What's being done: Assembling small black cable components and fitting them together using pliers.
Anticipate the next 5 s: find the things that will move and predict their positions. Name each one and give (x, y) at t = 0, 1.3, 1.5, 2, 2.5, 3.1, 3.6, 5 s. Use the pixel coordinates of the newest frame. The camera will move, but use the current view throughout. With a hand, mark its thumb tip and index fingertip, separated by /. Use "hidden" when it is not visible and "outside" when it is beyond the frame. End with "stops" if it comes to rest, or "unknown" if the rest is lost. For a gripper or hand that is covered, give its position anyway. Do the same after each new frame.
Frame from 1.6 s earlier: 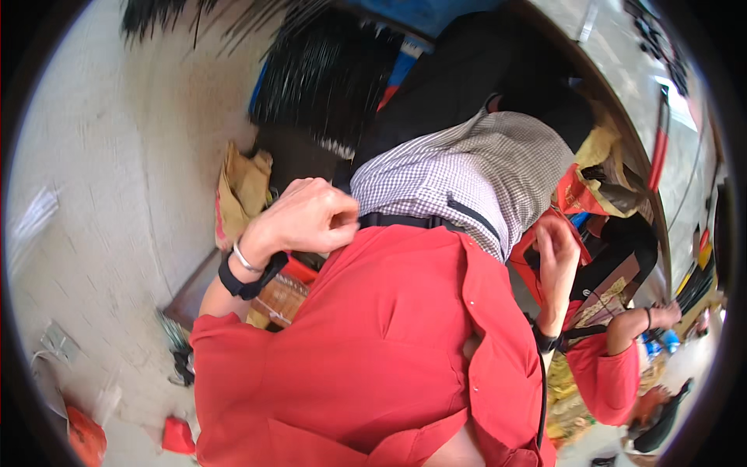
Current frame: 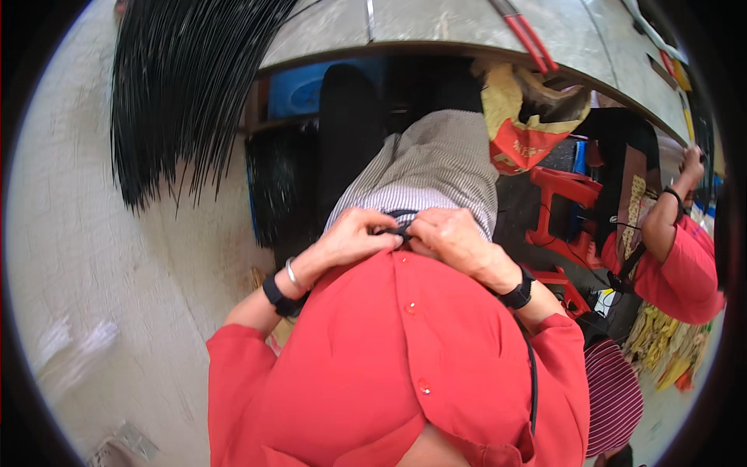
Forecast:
black mesh waist pouch with cables: hidden hidden (529, 260) (523, 256) (520, 254) (540, 270) (487, 236) (530, 193)
left hand: (396, 240)/(394, 230) (503, 255)/(516, 243) (503, 254)/(510, 256) (488, 250)/(494, 257) (483, 267)/(487, 265) (482, 265)/(465, 265) (341, 219)/(354, 224) (285, 204)/(287, 199)
right hand: (417, 242)/(419, 234) (563, 232)/(579, 222) (595, 245)/(600, 220) (493, 268)/(495, 263) (531, 267)/(531, 262) (560, 302)/(556, 295) (512, 243)/(527, 193) (564, 219)/(570, 210)

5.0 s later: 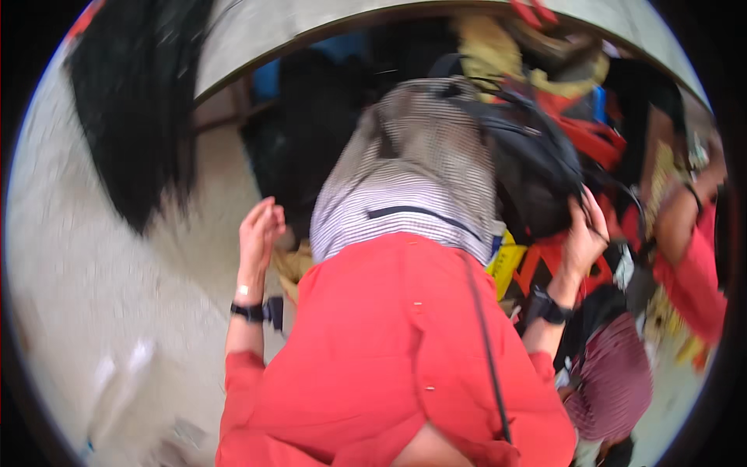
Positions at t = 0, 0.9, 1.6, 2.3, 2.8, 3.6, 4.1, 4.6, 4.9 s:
black mesh waist pouch with cables: (532, 166) (470, 165) (475, 159) (410, 161) hidden hidden hidden hidden (437, 193)
left hand: (268, 209)/(271, 200) (473, 186)/(485, 156) (470, 193)/(490, 160) (386, 151)/(405, 141) unknown
right hand: (572, 198)/(579, 188) (510, 231)/(521, 218) (585, 287)/(586, 281) (542, 256)/(556, 252) (545, 202)/(565, 176) (534, 267)/(540, 262) (598, 237)/(603, 226) (658, 238)/(648, 195) (533, 222)/(527, 168)

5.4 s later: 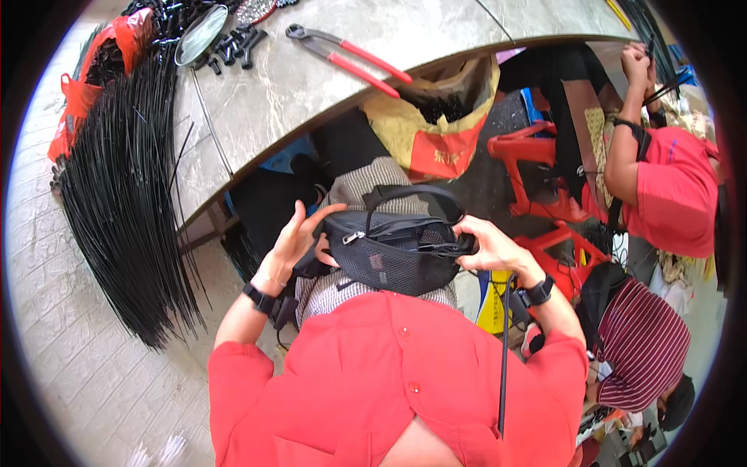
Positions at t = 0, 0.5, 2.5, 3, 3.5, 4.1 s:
black mesh waist pouch with cables: (394, 248) (429, 139) hidden (438, 140) stops
left hand: (306, 204)/(349, 209) (380, 157)/(370, 127) unknown
right hand: (464, 260)/(458, 238) (490, 159)/(487, 141) (452, 211)/(449, 208) (508, 171)/(507, 170) (478, 138)/(481, 117) (513, 165)/(514, 156)

